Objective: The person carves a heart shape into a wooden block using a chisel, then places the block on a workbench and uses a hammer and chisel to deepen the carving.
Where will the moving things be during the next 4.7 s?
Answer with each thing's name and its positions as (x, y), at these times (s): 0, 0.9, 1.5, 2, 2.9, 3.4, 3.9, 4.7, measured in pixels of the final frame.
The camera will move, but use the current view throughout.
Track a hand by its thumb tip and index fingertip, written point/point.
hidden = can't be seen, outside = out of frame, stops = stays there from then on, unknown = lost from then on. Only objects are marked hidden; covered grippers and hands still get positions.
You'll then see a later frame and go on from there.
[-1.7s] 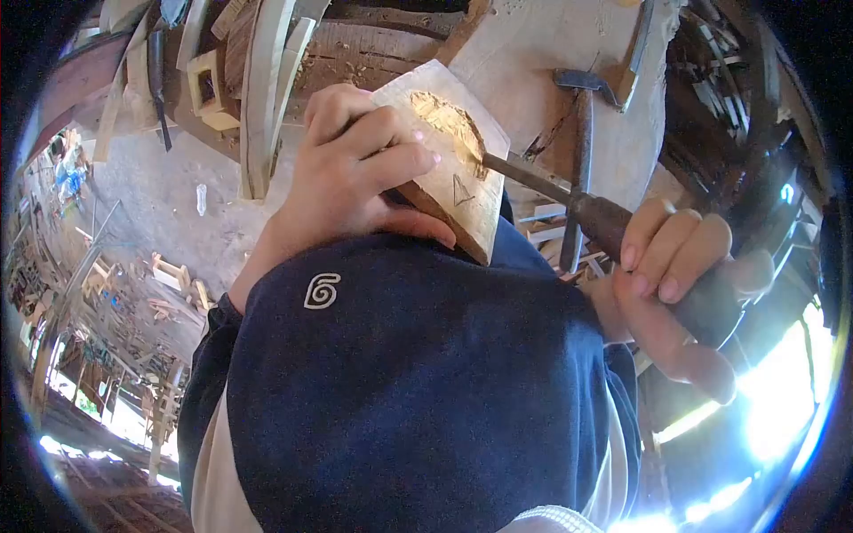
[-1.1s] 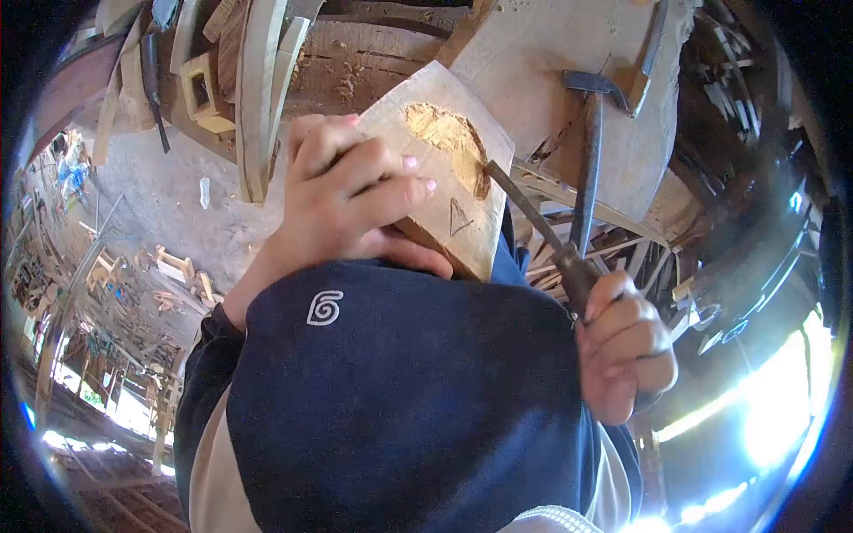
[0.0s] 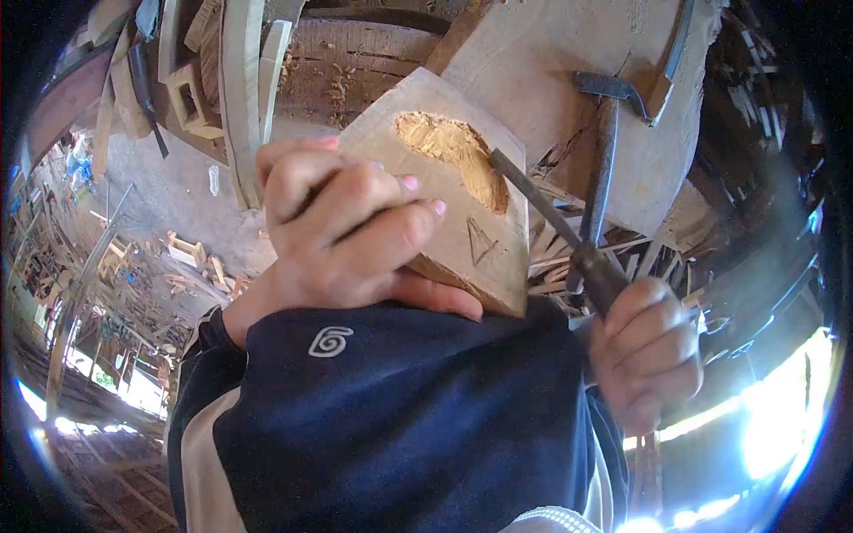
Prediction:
wooden block with carved heart: (437, 180) (450, 199) (436, 202) (439, 208) (421, 133) (492, 143) (510, 136) (542, 155)
chisel with dark wooden handle: (590, 264) (600, 275) (578, 277) (606, 321) (692, 369) (753, 358) (769, 311) (746, 237)
left hand: (468, 315)/(429, 213) (455, 303)/(417, 229) (434, 301)/(409, 239) (421, 298)/(400, 239) (400, 33)/outside (632, 50)/(600, 16) (670, 30)/(608, 9) (685, 55)/(632, 55)
right hand: (618, 412)/(624, 391) (637, 400)/(645, 398) (605, 414)/(617, 397) (606, 429)/(618, 423) (727, 490)/(776, 423) unknown

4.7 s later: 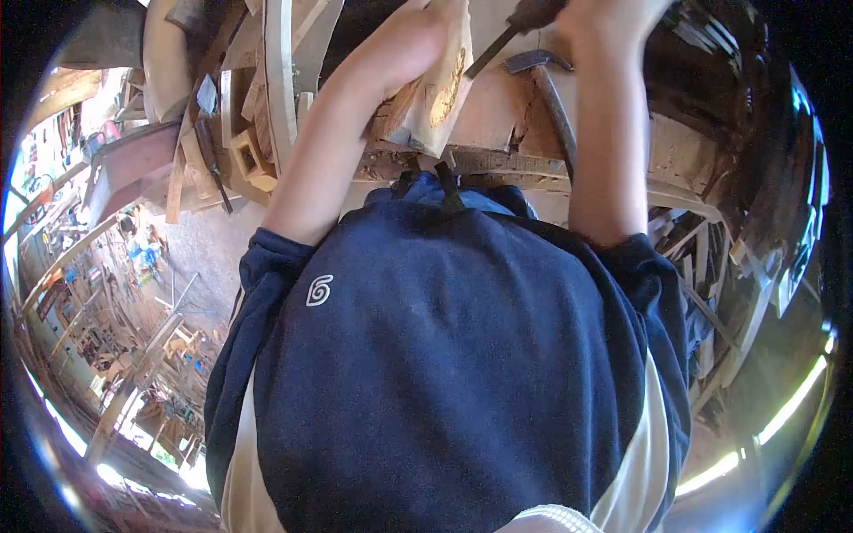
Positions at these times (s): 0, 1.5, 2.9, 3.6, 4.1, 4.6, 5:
wooden block with carved heart: (439, 87) (457, 91) (437, 83) (423, 86) (415, 83) (413, 87) (411, 89)
chisel with dark wooden handle: (528, 16) (527, 36) (524, 27) (500, 26) (515, 39) (455, 90) (406, 139)
left hand: outside/(454, 13) (491, 9)/(486, 24) (445, 1)/(461, 14) outside/(438, 14) outside/(454, 11) unknown

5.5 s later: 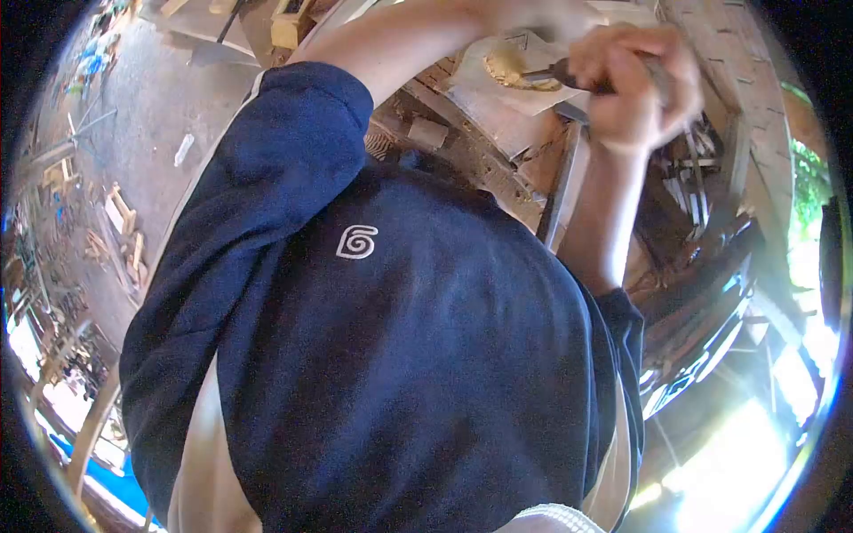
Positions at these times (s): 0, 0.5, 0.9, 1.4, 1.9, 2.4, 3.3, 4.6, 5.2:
wooden block with carved heart: (509, 69) (517, 61) (520, 57) stops
chisel with dark wooden handle: (565, 72) (583, 75) (595, 64) (625, 59) (598, 50) (615, 49) (604, 46) (638, 93) (640, 101)
left hand: (578, 57)/(581, 54) (597, 44)/(592, 42) (596, 33)/(593, 31) (598, 49)/(592, 47) (591, 47)/(598, 47) (593, 48)/(595, 46) (614, 56)/(605, 49) stops
right hand: (613, 49)/(612, 36) (655, 66)/(653, 47) (655, 45)/(651, 32) (698, 54)/(700, 47) (649, 29)/(653, 26) (687, 54)/(686, 43) (669, 53)/(674, 48) (601, 79)/(619, 70) (603, 87)/(625, 85)

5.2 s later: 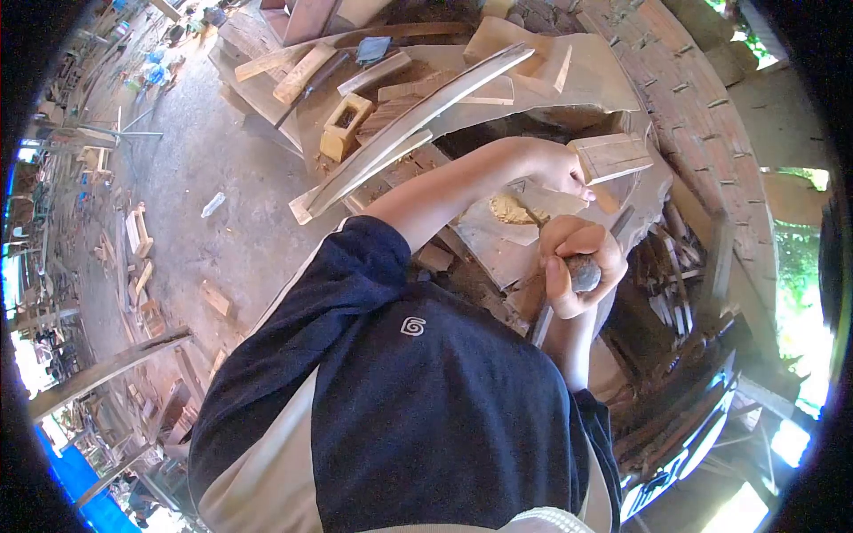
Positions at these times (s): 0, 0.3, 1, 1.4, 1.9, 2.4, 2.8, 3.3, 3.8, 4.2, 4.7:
chisel with dark wooden handle: (573, 263) (563, 234) (540, 214) (546, 211) (545, 214) (533, 208) (540, 210) (536, 208) (538, 208) (554, 218) (536, 216)
left hand: (589, 202)/(579, 199) (586, 194)/(582, 190) (564, 189)/(580, 187) (579, 180)/(577, 175) (560, 190)/(570, 184) (572, 183)/(576, 186) (572, 185)/(572, 186) (571, 175)/(576, 177) (571, 194)/(581, 197) (563, 194)/(563, 194) (566, 189)/(563, 190)
right hand: (549, 255)/(563, 253) (596, 251)/(605, 247) (560, 212)/(569, 206) (584, 200)/(584, 188) (585, 200)/(590, 191) (571, 190)/(570, 180) (580, 193)/(578, 185) (572, 188)/(571, 177) (575, 191)/(580, 189) (589, 215)/(587, 207) (567, 204)/(570, 203)

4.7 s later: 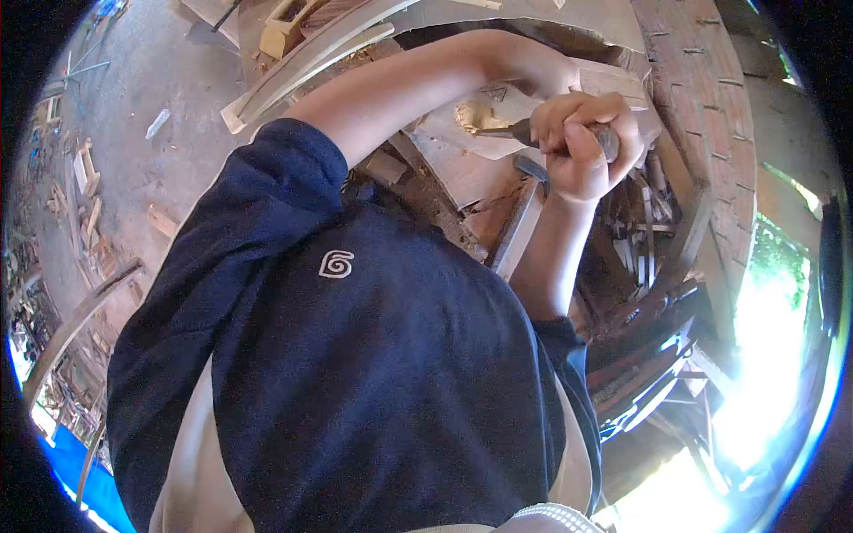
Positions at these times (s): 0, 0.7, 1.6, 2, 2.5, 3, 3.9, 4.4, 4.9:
chisel with dark wooden handle: (525, 132) (507, 105) (490, 110) (534, 119) (515, 114) (511, 114) (511, 115) (571, 125) (531, 121)
left hand: (557, 108)/(553, 109) (575, 103)/(576, 101) (568, 71)/(575, 90) (564, 104)/(562, 107) (554, 103)/(560, 106) (571, 100)/(577, 110) (540, 106)/(544, 110) (568, 102)/(564, 100) (586, 98)/(573, 98)
right hand: (573, 125)/(577, 125) (567, 97)/(569, 81) (529, 90)/(531, 86) (591, 119)/(600, 92) (571, 102)/(578, 94) (567, 106)/(565, 90) (541, 94)/(552, 76) (613, 126)/(624, 121) (578, 124)/(585, 120)

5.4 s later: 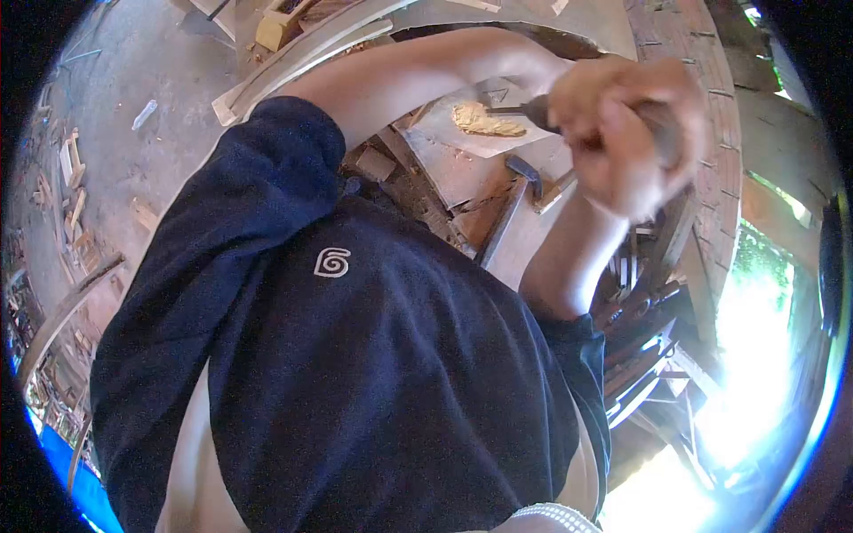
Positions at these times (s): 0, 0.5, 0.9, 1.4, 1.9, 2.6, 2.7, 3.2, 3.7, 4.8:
wooden block with carved heart: (484, 117) (482, 114) (476, 95) (559, 133) (581, 162) (534, 147) (530, 149) (521, 141) (509, 135) (507, 134)
chisel with dark wooden handle: (541, 112) (521, 120) (588, 244) (562, 286) (565, 290) (566, 215) (566, 215) (603, 222) (584, 158) (568, 125)
left hand: (576, 121)/(565, 112) (556, 123)/(552, 112) (537, 85)/(542, 78) (488, 16)/outside (497, 67)/outside (549, 138)/(570, 90) (554, 141)/(573, 103) (582, 141)/(558, 113) (573, 133)/(550, 111) (549, 110)/(554, 107)
right hand: (625, 104)/(626, 92) (573, 133)/(593, 127) (644, 275)/(651, 270) (611, 243)/(619, 234) (629, 263)/(640, 247) (556, 194)/(573, 183) (559, 190)/(573, 181) (711, 254)/(659, 218) (686, 175)/(645, 167) (641, 112)/(598, 102)

